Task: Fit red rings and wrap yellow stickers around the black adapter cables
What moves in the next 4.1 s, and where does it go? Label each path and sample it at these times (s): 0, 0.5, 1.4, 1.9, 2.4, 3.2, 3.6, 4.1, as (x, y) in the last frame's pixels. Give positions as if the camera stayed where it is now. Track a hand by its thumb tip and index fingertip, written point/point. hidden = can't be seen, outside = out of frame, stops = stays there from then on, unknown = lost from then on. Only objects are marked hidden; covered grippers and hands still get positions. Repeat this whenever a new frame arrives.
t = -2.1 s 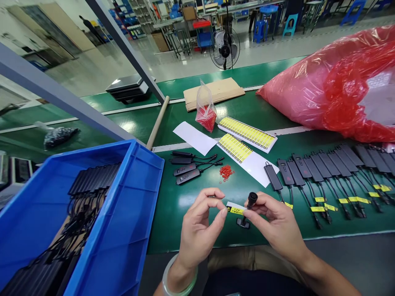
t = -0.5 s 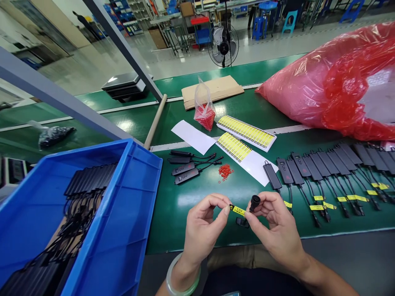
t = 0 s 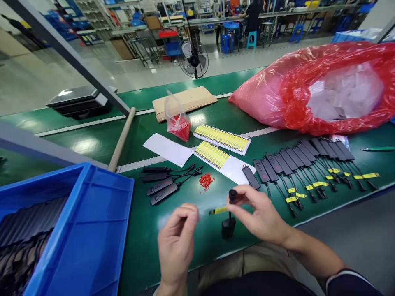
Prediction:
black adapter with cable: (228, 227) (243, 178) (244, 184) stops
black adapter with cable: (164, 194) (164, 194) (164, 194) (164, 194) (168, 194) (209, 220) (217, 238) (217, 237)
yellow sticker: (218, 210) (241, 213) (271, 217) stops
yellow sticker: hidden hidden hidden (241, 167) (227, 160) (222, 161) (227, 153) (206, 213)
left hand: (195, 214)/(197, 224) (222, 195)/(222, 200) (234, 197)/(234, 184) (199, 186)/(199, 176) (174, 192)/(176, 191) (214, 215)/(217, 210) (214, 217)/(218, 211) (211, 217)/(210, 207)
right hand: (228, 206)/(228, 200) (244, 208)/(237, 211) (228, 160)/(228, 156) (244, 171)/(240, 171) (233, 177)/(231, 167) (218, 182)/(227, 166) (226, 175)/(234, 158) (214, 208)/(223, 206)

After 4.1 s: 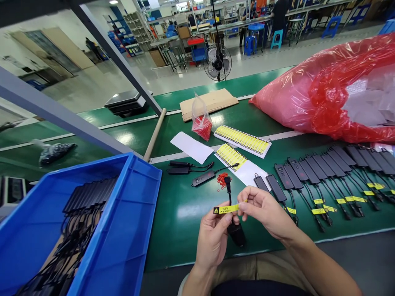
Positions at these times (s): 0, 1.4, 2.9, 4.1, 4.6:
black adapter with cable: (236, 234) (233, 218) (234, 217) (236, 220) (248, 218)
yellow sticker: (227, 209) (226, 211) (233, 207) (236, 210) (247, 180)
left hand: (231, 214)/(230, 204) (234, 219)/(234, 213) (221, 206)/(223, 210) (233, 207)/(231, 209) (210, 183)/(211, 186)
right hand: (236, 205)/(243, 205) (235, 207)/(236, 208) (240, 205)/(239, 207) (241, 211)/(242, 200) (250, 174)/(248, 172)

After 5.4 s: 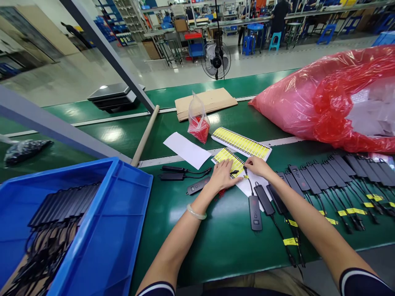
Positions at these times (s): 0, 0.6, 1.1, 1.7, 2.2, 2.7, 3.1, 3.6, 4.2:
black adapter with cable: (197, 187) (199, 190) (199, 193) (224, 263) (230, 268) (230, 260) (235, 247) (236, 262) (240, 263)
yellow sticker: (243, 165) (269, 140) (254, 165) (228, 214) (226, 218) (224, 218) (225, 225) (229, 231) (231, 232)
left hand: (242, 180)/(233, 160) (216, 182)/(217, 171) (204, 180)/(204, 175) (225, 217)/(223, 198) (232, 227)/(233, 216) (233, 226)/(237, 220) (235, 231)/(240, 225) (219, 236)/(219, 235) (216, 240)/(216, 236)
right hand: (243, 165)/(244, 163) (276, 148)/(278, 148) (255, 178)/(256, 176) (246, 216)/(242, 205) (234, 219)/(238, 213) (232, 215)/(235, 199) (235, 223)/(239, 222) (239, 225)/(240, 223) (240, 228)/(243, 229)

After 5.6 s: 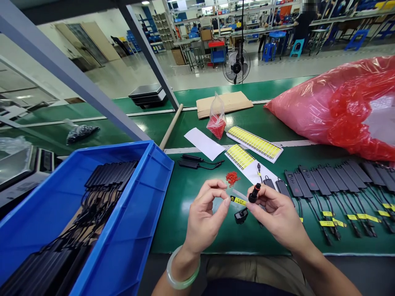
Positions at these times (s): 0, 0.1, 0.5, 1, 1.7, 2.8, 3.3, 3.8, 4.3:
black adapter with cable: (241, 215) (240, 217) (231, 217) (227, 211) (230, 205) (235, 202) (241, 207) (249, 188) (252, 181)
yellow sticker: (239, 201) (239, 201) (238, 200) (239, 201) (241, 200) (241, 195) (242, 199) (250, 216) (256, 229)
left hand: (228, 198)/(229, 202) (227, 198)/(229, 202) (228, 197)/(229, 201) (230, 195)/(229, 200) (231, 194)/(230, 198) (232, 191)/(228, 187) (203, 180)/(204, 191) (214, 178)/(213, 184) (248, 171)/(242, 151)
right hand: (247, 202)/(252, 205) (246, 202)/(252, 206) (244, 202)/(250, 206) (244, 202)/(250, 205) (246, 202)/(251, 204) (248, 197)/(259, 189) (252, 198)/(255, 190) unknown

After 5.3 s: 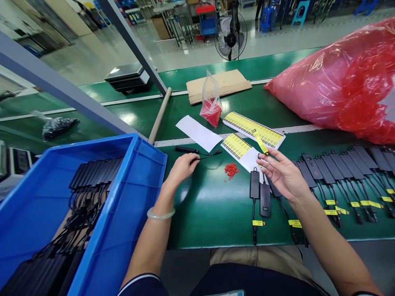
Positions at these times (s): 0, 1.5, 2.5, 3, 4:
black adapter with cable: (190, 161) (240, 218) (239, 210) (231, 215) (238, 221)
yellow sticker: (261, 143) (236, 194) (235, 199) (230, 199) (236, 201)
left hand: (200, 161)/(202, 161) (243, 202)/(245, 196) (226, 198)/(227, 201) (220, 200)/(223, 199) (225, 201)/(225, 203)
right hand: (266, 158)/(266, 151) (239, 197)/(247, 190) (241, 203)/(245, 199) (240, 201)/(240, 197) (245, 202)/(244, 194)

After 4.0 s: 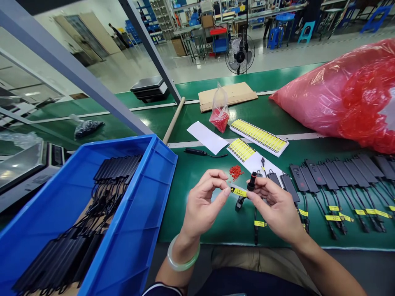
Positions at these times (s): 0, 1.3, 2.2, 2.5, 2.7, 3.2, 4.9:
black adapter with cable: (239, 203) (244, 202) (246, 209) (236, 206) (239, 197) (248, 186) hidden
black adapter with cable: (196, 151) (196, 151) (196, 151) (196, 151) (196, 151) (196, 151) (231, 180)
yellow sticker: (239, 192) (243, 191) (248, 200) (233, 196) (241, 183) (250, 231) hidden
left hand: (229, 190)/(229, 193) (233, 186)/(233, 190) (244, 194)/(241, 205) (220, 183)/(220, 197) (190, 173)/(194, 190) (217, 171)/(215, 178) (237, 185)/(235, 178)
right hand: (247, 193)/(246, 187) (252, 194)/(251, 183) (253, 201)/(256, 180) (243, 198)/(246, 177) (252, 184)/(254, 165) (247, 202)/(251, 199) unknown

